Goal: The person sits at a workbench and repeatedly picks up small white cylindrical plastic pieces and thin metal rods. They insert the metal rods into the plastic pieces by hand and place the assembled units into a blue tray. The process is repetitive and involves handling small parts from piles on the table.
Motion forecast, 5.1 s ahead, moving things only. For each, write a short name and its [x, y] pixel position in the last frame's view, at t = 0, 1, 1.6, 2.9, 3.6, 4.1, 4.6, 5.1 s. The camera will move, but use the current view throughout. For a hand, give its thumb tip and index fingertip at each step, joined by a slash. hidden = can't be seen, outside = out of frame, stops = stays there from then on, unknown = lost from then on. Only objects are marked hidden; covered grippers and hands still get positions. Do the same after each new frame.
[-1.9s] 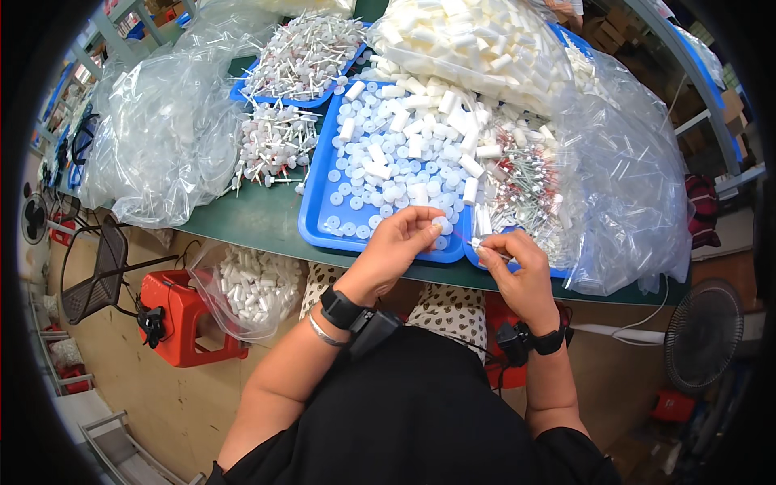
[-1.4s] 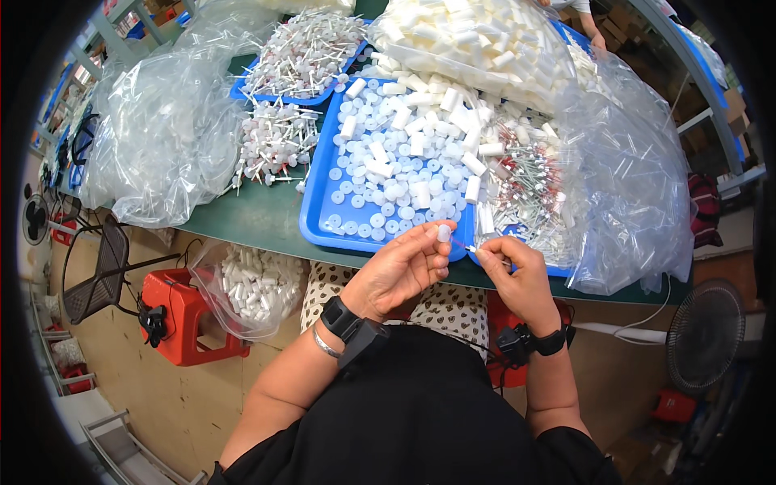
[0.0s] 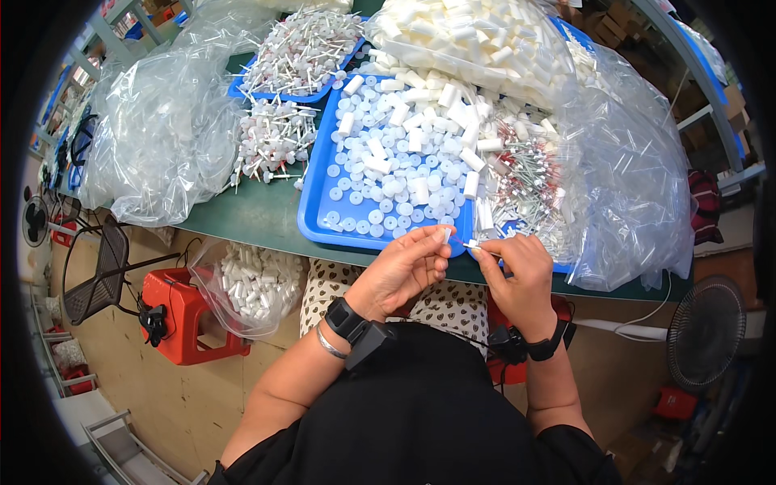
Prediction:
translucent round plastic cap: [446, 233] [458, 244] [444, 230] [451, 236] hidden hidden hidden hidden
thin metal rod with white collar: [480, 247] [469, 250] [465, 242] [462, 244] hidden hidden hidden hidden
thin metal rod with white collar: hidden hidden hidden hidden hidden [531, 227] [497, 237] [487, 249]
left hand: [438, 231]/[454, 231] [450, 245]/[463, 247] [434, 228]/[447, 227] [442, 240]/[451, 226] [414, 238]/[416, 222] [420, 231]/[419, 222] [428, 223]/[446, 226] [436, 230]/[446, 227]
right hand: [480, 253]/[488, 253] [469, 253]/[466, 252] [518, 237]/[522, 236] [470, 243]/[458, 254] [540, 221]/[537, 217] [526, 231]/[524, 223] [494, 240]/[491, 232] [481, 253]/[482, 246]

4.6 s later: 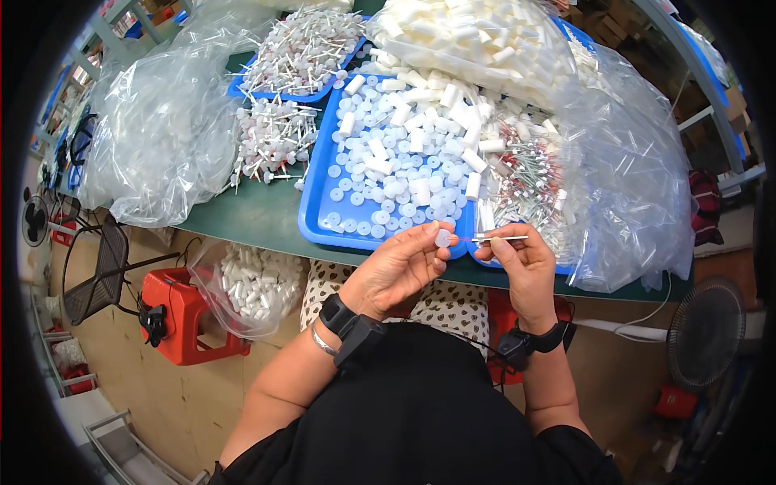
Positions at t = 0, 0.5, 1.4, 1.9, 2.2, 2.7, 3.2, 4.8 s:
thin metal rod with white collar: [498, 239] [488, 251] [464, 248] [451, 246] [460, 251] [463, 232] [467, 245] hidden
left hand: [430, 225]/[447, 228] [438, 232]/[447, 229] [445, 242]/[461, 240] [423, 224]/[440, 225] [431, 229]/[447, 227] unknown
right hand: [496, 242]/[493, 234] [483, 255]/[484, 248] [466, 256]/[461, 255] [508, 227]/[507, 224] [514, 223]/[517, 224] [490, 248]/[495, 240] [474, 247]/[466, 253] [547, 220]/[541, 195]

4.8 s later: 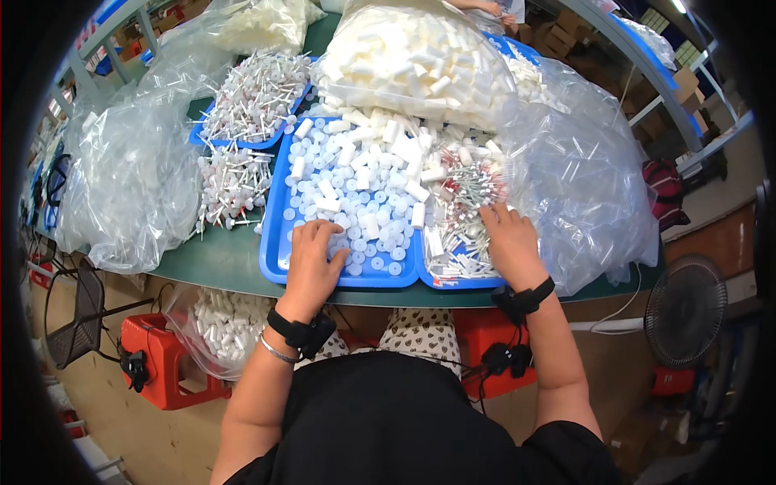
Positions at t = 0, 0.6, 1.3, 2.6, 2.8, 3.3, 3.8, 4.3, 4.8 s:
translucent round plastic cap: hidden hidden hidden hidden hidden [422, 233] [426, 247] [425, 246] [432, 251]
thin metal rod with white collar: hidden hidden hidden hidden hidden [499, 224] [471, 240] [463, 252] [441, 254]
left hand: [343, 253]/[340, 231] [341, 252]/[337, 231] [344, 256]/[342, 239] [318, 227]/[317, 219] [333, 224]/[332, 215] [411, 229]/[418, 226] [409, 239]/[429, 238] [413, 242]/[426, 238] [420, 251]/[434, 248]
right hand: [497, 235]/[488, 213] [489, 208]/[489, 181] [504, 211]/[504, 198] [471, 239]/[464, 235] [472, 241]/[467, 237] [493, 229]/[489, 220] [468, 245]/[462, 236] [454, 256]/[451, 249] [444, 261]/[444, 253]

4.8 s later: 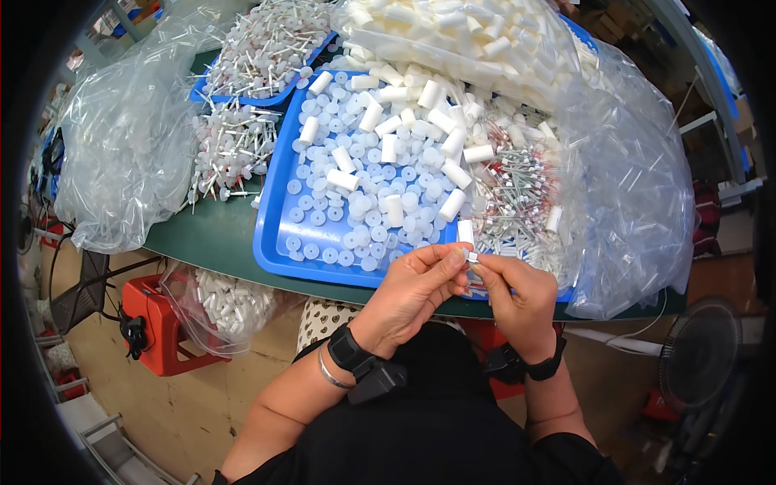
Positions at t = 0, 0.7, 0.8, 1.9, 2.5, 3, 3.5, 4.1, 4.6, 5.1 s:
translucent round plastic cap: [467, 255] [435, 229] [435, 228] [430, 231] [427, 231] [450, 253] hidden hidden hidden hidden
thin metal rod with white collar: [478, 261] [458, 248] [457, 247] [456, 246] [452, 242] [460, 258] hidden hidden hidden hidden
left hand: [452, 253]/[469, 250] [418, 221]/[434, 219] [419, 222]/[435, 221] [417, 227]/[430, 221] [412, 228]/[425, 220] [446, 258]/[456, 242] [217, 146]/[224, 135] [366, 239]/[369, 222] [426, 251]/[445, 244] [430, 257]/[443, 248]
right hand: [480, 270]/[483, 261] [480, 273]/[474, 269] [478, 274]/[473, 269] [481, 263]/[485, 256] [480, 259]/[485, 253] [469, 256]/[457, 273] [529, 237]/[530, 221] [524, 236]/[520, 228] [500, 265]/[494, 253] [495, 265]/[491, 252]

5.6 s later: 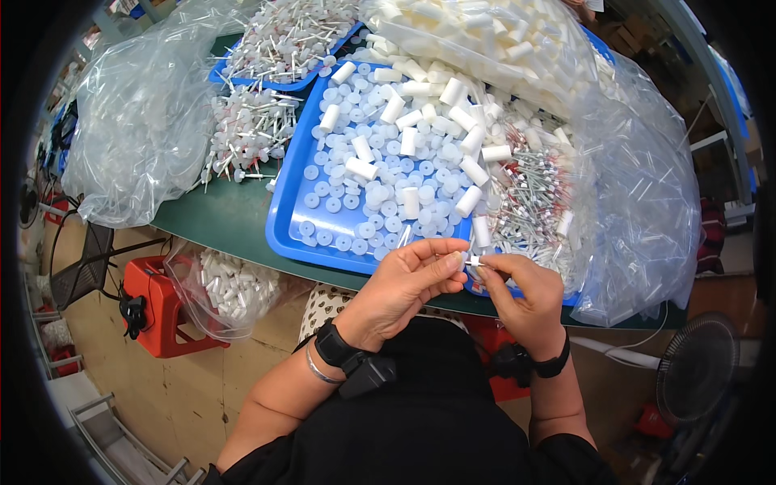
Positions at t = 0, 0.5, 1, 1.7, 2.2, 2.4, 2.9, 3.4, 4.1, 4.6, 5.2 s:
translucent round plastic cap: [466, 258] [465, 253] [439, 234] [446, 242] [442, 236] hidden hidden hidden hidden hidden hidden
thin metal rod with white collar: [481, 263] [484, 268] [460, 246] [468, 254] [462, 247] hidden hidden hidden hidden hidden hidden
translucent round plastic cap: hidden hidden hidden hidden hidden hidden hidden hidden [437, 250] [444, 256] [462, 259]
thin metal rod with white collar: hidden hidden hidden hidden hidden hidden hidden [521, 244] [475, 271] stops
left hand: [451, 255]/[463, 248] [446, 248]/[461, 242] [428, 233]/[436, 223] [439, 242]/[447, 231] [427, 237]/[434, 218] [272, 135]/[274, 118] [392, 241]/[395, 224] [394, 231]/[397, 214] [420, 245]/[443, 234] [436, 254]/[446, 240] [451, 262]/[465, 253]
right hand: [485, 273]/[488, 262] [483, 274]/[485, 260] [492, 270]/[497, 266] [495, 270]/[499, 263] [486, 257]/[473, 251] [535, 234]/[533, 220] [509, 248]/[513, 241] [514, 252]/[519, 239] [476, 279]/[482, 276] [479, 276]/[488, 272] [471, 272]/[475, 269]

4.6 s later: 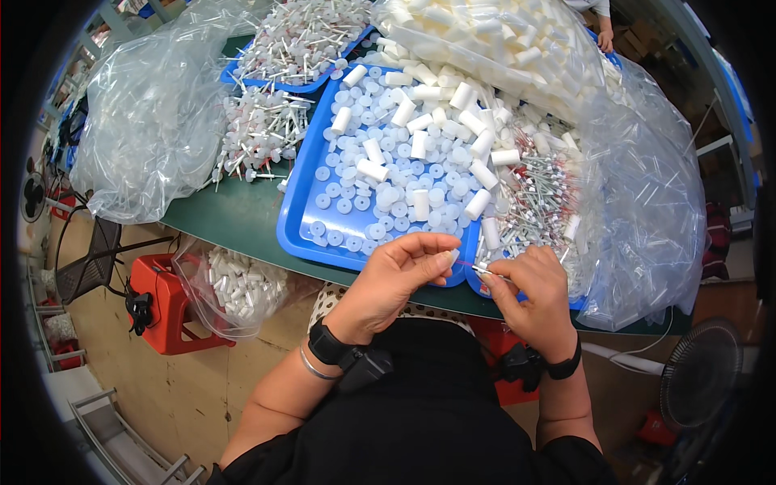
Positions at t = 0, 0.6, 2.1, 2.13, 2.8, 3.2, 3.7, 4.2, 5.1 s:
translucent round plastic cap: [452, 257] [470, 261] [461, 237] [461, 237] [443, 223] hidden hidden hidden hidden
thin metal rod with white collar: [484, 272] [481, 267] [484, 251] [484, 251] [460, 238] hidden hidden hidden hidden
thin metal rod with white collar: hidden hidden hidden hidden hidden hidden hidden [543, 248] [517, 259]
left hand: [445, 255]/[455, 242] [460, 263]/[474, 255] [453, 237]/[464, 228] [453, 237]/[464, 228] [432, 233]/[438, 215] [255, 161]/[237, 143] [409, 250]/[415, 232] [435, 234]/[439, 219] [449, 246]/[461, 239]
right hand: [487, 277]/[496, 273] [479, 274]/[483, 270] [509, 268]/[510, 260] [509, 268]/[510, 259] [493, 269]/[498, 233] [529, 258]/[529, 243] [532, 248]/[533, 241] [543, 254]/[541, 242] [520, 264]/[515, 254]

